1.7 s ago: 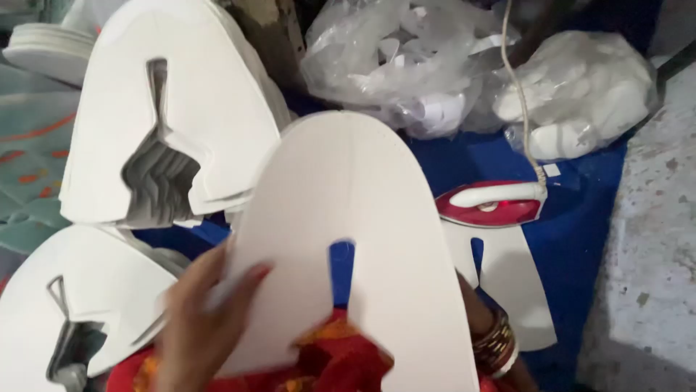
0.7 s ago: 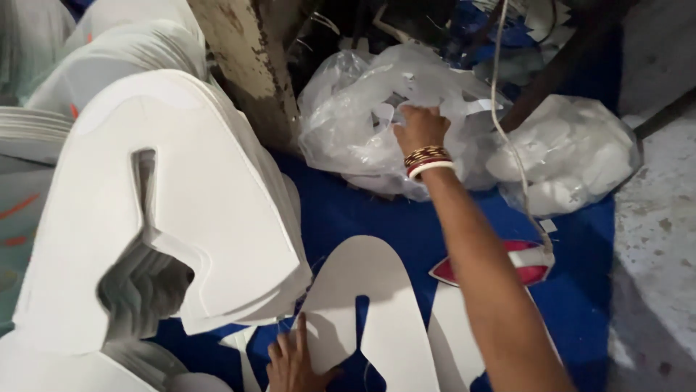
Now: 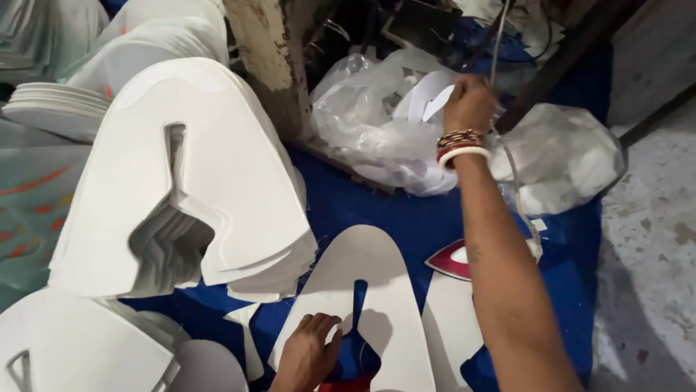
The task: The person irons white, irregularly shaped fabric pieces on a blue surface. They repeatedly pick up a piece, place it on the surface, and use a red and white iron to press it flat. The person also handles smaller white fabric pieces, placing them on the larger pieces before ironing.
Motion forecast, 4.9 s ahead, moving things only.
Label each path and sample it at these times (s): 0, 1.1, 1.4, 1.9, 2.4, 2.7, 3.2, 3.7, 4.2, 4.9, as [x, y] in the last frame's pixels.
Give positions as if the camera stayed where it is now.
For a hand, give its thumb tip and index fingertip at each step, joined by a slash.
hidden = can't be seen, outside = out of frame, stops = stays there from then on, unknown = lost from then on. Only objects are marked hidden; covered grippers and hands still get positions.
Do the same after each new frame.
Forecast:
small curved white fabric strip: [426, 93] [345, 298] [352, 305] [361, 333] [340, 330] [349, 319] [359, 236] stops
small curved white fabric strip: [426, 93] [346, 298] [353, 305] [338, 314] [341, 312] [328, 289] [326, 328] [329, 326] stops
left hand: [337, 334]/[338, 323] [345, 324]/[347, 310] [351, 333]/[351, 306] [331, 323]/[329, 300] [323, 320]/[330, 320] [304, 312]/[308, 303] [326, 323]/[307, 321] [327, 319]/[307, 322] [327, 321]/[307, 322] [332, 322]/[312, 321]
right hand: [460, 84]/[457, 81] [369, 341]/[369, 320] [358, 343]/[357, 312] [375, 323]/[369, 304] [357, 332]/[364, 309] [371, 331]/[367, 316] [374, 241]/[382, 231] [375, 239]/[383, 233] [375, 237]/[384, 232] [337, 290]/[357, 255]

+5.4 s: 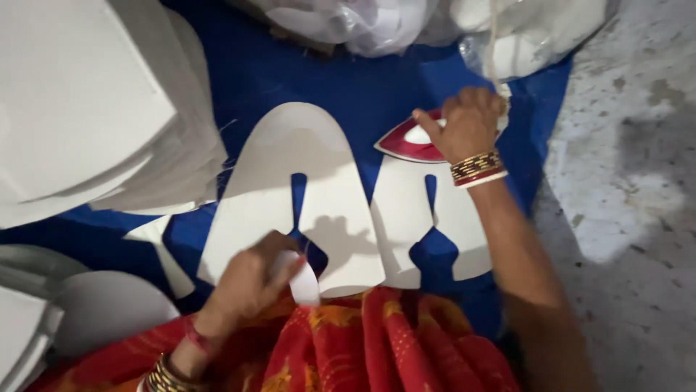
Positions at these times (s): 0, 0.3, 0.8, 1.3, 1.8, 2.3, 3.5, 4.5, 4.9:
red and white iron: [433, 136] [444, 125] [446, 124] [457, 140] [469, 149] [429, 138] [464, 142] [425, 167] [359, 132]
small curved white fabric strip: [300, 278] [338, 313] [321, 314] [307, 302] [298, 302] [300, 295] [280, 287] [280, 278] [269, 273]
left hand: [297, 254]/[292, 247] [343, 295]/[350, 259] [321, 295]/[328, 267] [299, 275]/[301, 260] [286, 273]/[285, 258] [295, 273]/[291, 260] [257, 278]/[265, 260] [256, 273]/[264, 253] [249, 269]/[256, 252]
right hand: [416, 117]/[448, 115] [428, 96]/[457, 112] [435, 92]/[461, 109] [457, 105]/[482, 121] [462, 119]/[486, 129] [410, 119]/[441, 124] [463, 105]/[489, 123] [409, 159]/[432, 153] [334, 111]/[372, 122]

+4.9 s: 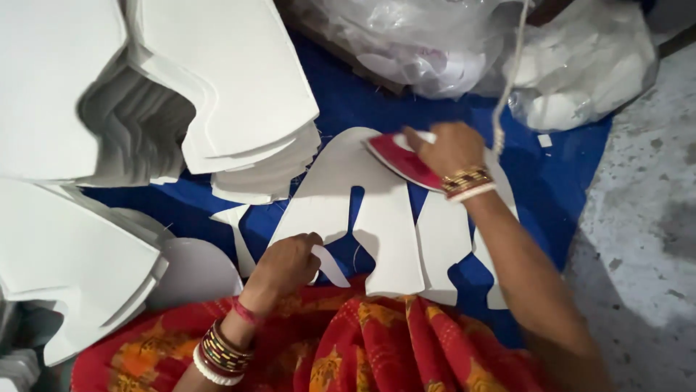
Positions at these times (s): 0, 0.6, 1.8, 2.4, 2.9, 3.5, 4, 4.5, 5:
red and white iron: [419, 156] [375, 150] [383, 154] stops
white U-shaped fabric piece: [448, 218] [448, 218] outside [245, 110] stops
white U-shaped fabric piece: [60, 250] [60, 250] [60, 250] [60, 250] [38, 279] [493, 203] [487, 200] [502, 197] [493, 207]
small curved white fabric strip: [328, 265] [330, 264] hidden hidden hidden [343, 250] [364, 249] [377, 246] [387, 240]
left hand: [313, 258]/[319, 244] [311, 261]/[320, 245] [312, 245]/[316, 236] [336, 236]/[339, 220] [314, 277]/[315, 253] [320, 254]/[328, 244] [339, 252]/[346, 242] [349, 252]/[357, 240] [376, 252]/[379, 223]
right hand: [405, 133]/[434, 147] [349, 140]/[371, 110] outside [78, 307]/[78, 258] [37, 350]/[26, 294] [532, 290]/[539, 283] [535, 280]/[541, 271] [443, 278]/[441, 252] [440, 280]/[436, 265]

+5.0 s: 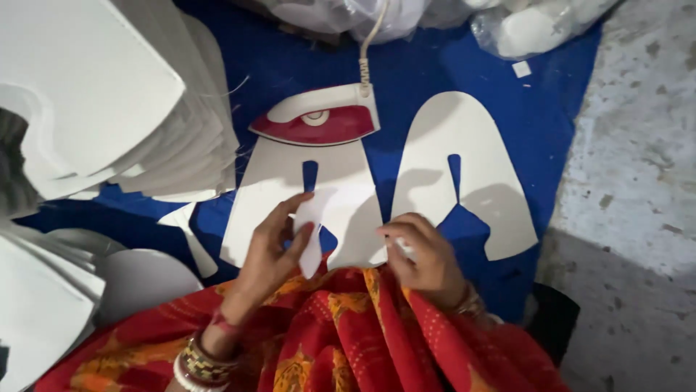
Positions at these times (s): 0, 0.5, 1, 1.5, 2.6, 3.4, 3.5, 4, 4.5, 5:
red and white iron: [318, 117] [318, 117] [318, 117] [318, 117] [318, 117] [298, 120] [294, 119] [318, 114] [335, 115] [316, 115]
small curved white fabric strip: [321, 212] [362, 191] [453, 104] [453, 105] hidden [443, 105] stops
left hand: [311, 227]/[311, 195] [313, 229]/[312, 198] [304, 232]/[300, 201] [301, 232]/[297, 200] [292, 236]/[281, 197] [292, 244]/[270, 198] stops
right hand: [390, 245]/[384, 229] [399, 202]/[394, 190] [476, 115]/[480, 109] [479, 114]/[481, 107] [426, 98]/[418, 79] [254, 119]/[301, 107] [250, 116]/[297, 106] [289, 96]/[331, 97] [308, 98]/[352, 102] [289, 101]/[334, 109]

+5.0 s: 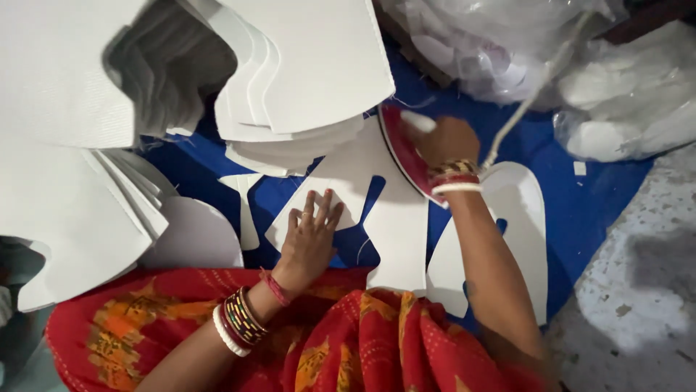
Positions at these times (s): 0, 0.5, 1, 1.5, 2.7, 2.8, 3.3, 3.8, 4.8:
red and white iron: [419, 147] [400, 154] [411, 139] [418, 201] [538, 190] [555, 194] stops
white U-shaped fabric piece: [376, 172] [376, 172] [376, 172] [376, 172] [386, 174] [393, 175] outside outside outside
white U-shaped fabric piece: [49, 212] [49, 212] [49, 212] [49, 212] [49, 212] [49, 212] [49, 212] [9, 164] [284, 157]
small curved white fabric strip: hidden hidden hidden [396, 127] [396, 127] [405, 123] outside outside outside
left hand: [335, 248]/[339, 204] [333, 249]/[339, 203] [331, 248]/[340, 204] [330, 248]/[342, 207] [328, 202]/[318, 176] [337, 212]/[332, 187] [143, 278]/[86, 176] outside unknown
right hand: [403, 126]/[434, 147] [376, 137]/[409, 138] [391, 131]/[420, 135] [409, 190]/[436, 181] [521, 183]/[539, 172] [480, 200]/[501, 183] [557, 209]/[579, 144] outside [431, 278]/[451, 209]

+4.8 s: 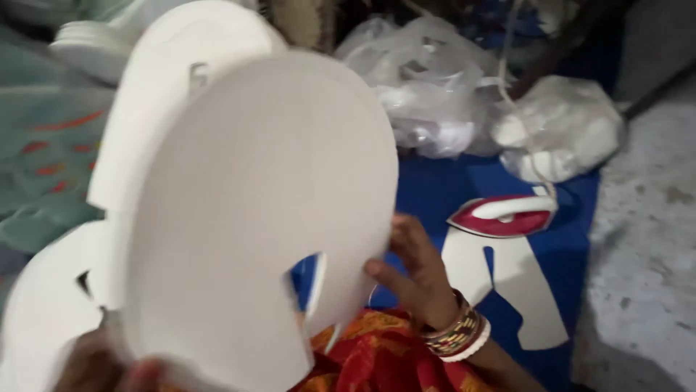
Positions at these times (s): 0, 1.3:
white U-shaped fabric piece: [277, 223] [367, 250]
right hand: [370, 266]/[377, 222] [435, 91]/[439, 83]

